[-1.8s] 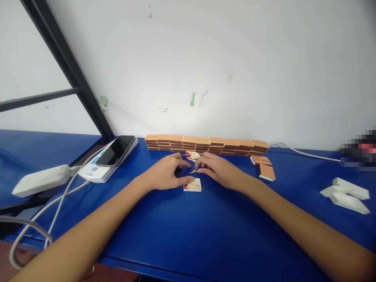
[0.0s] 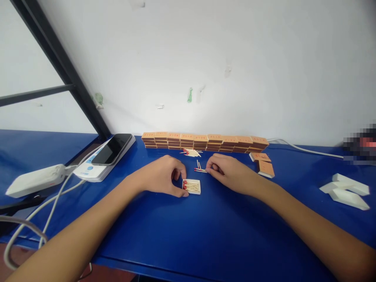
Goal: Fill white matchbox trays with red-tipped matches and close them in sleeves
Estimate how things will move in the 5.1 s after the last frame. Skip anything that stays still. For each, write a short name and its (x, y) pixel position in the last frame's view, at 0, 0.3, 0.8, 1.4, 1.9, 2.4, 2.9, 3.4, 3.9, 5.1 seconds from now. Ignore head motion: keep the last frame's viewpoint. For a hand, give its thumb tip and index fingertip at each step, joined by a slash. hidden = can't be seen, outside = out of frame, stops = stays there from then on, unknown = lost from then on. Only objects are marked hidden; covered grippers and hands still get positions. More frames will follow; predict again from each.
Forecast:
red-tipped match: (200, 165) (200, 165) (200, 165) (200, 165) (198, 173) (206, 170) (204, 170) hidden hidden hidden
right hand: (209, 168)/(210, 173) (206, 171)/(208, 174) (206, 172)/(206, 175) (202, 180)/(202, 184) (201, 172)/(199, 173) (210, 163)/(211, 169) (207, 167)/(209, 172) (201, 158)/(195, 159) (200, 161)/(200, 163) (196, 173)/(198, 179)

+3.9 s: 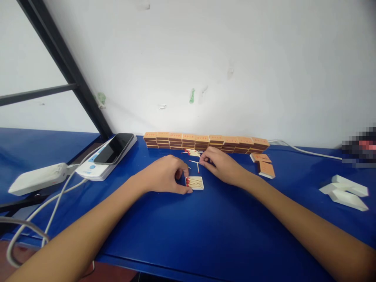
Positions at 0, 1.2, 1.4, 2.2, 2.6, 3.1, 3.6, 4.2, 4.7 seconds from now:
small bunch of red-tipped matches: hidden hidden hidden hidden (195, 160) (194, 159) (195, 171) hidden hidden
left hand: (190, 193)/(188, 181) (189, 197)/(188, 181) (188, 193)/(188, 181) (187, 192)/(186, 181) (189, 169)/(183, 169) (179, 166)/(180, 165) (179, 164)/(181, 164) (183, 165)/(181, 165) (190, 166)/(185, 167)
right hand: (202, 161)/(201, 164) (198, 173)/(200, 179) (195, 179)/(196, 184) (200, 162)/(201, 165) (201, 158)/(202, 161) (199, 157)/(197, 159) (201, 167)/(201, 172) (201, 158)/(198, 158) (201, 167)/(203, 170)

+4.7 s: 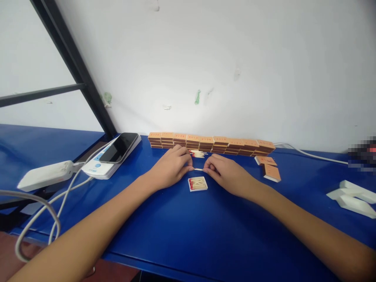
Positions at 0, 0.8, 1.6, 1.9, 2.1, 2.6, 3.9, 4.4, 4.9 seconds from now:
red-tipped match: (197, 169) (201, 172) (201, 174) (199, 181) hidden hidden hidden hidden hidden
left hand: (194, 166)/(190, 168) (198, 170)/(195, 171) (203, 199)/(191, 179) (196, 195)/(191, 182) (196, 195)/(192, 182) (197, 194)/(192, 182) (195, 185)/(197, 187) (201, 187)/(197, 180) (204, 199)/(192, 179)
right hand: (206, 168)/(207, 172) (207, 168)/(206, 175) (209, 171)/(210, 175) (206, 179)/(207, 184) (205, 176)/(204, 178) (206, 179)/(205, 183) (209, 173)/(206, 174) (204, 164)/(202, 160) (206, 164)/(207, 168)

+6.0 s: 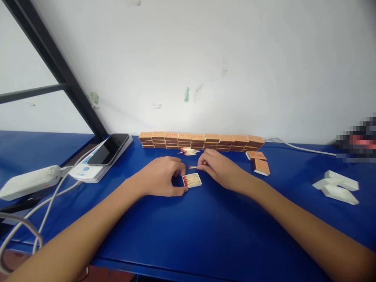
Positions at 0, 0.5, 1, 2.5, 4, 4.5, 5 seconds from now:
white matchbox tray with matches: (192, 180) (193, 180) (191, 180) (190, 179) (191, 180) (195, 180) (203, 175)
orange matchbox sleeve: (261, 167) (261, 167) (261, 167) (261, 167) (261, 167) (262, 167) (250, 170)
small bunch of red-tipped matches: hidden (190, 154) (189, 157) (191, 177) hidden hidden hidden
left hand: (185, 189)/(182, 180) (185, 188)/(182, 179) (184, 188)/(182, 179) (184, 187)/(181, 178) (186, 187)/(183, 179) (190, 189)/(188, 177) (201, 182)/(196, 176)
right hand: (199, 165)/(201, 169) (197, 160)/(195, 160) (196, 157)/(196, 159) (199, 178)/(200, 182) (193, 175)/(194, 178) (255, 160)/(263, 159) unknown

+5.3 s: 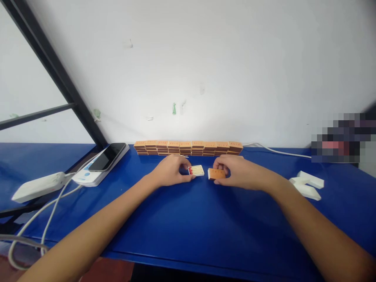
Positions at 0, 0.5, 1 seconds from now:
white matchbox tray with matches: (196, 171) (194, 171) (191, 177)
orange matchbox sleeve: (217, 174) (207, 170) (196, 176)
left hand: (194, 177)/(190, 172) (193, 180)/(192, 173) (196, 190)/(193, 176)
right hand: (217, 179)/(218, 175) (206, 177)/(205, 170) (194, 185)/(191, 175)

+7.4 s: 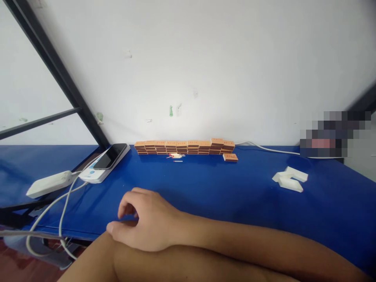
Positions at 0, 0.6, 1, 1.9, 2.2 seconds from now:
empty white matchbox tray: (291, 184) (291, 184) (291, 184) (173, 176) (172, 175)
right hand: (108, 232)/(128, 223) (195, 177)/(202, 182) (284, 174)/(280, 173) (179, 160)/(178, 159) (178, 160)/(177, 160)

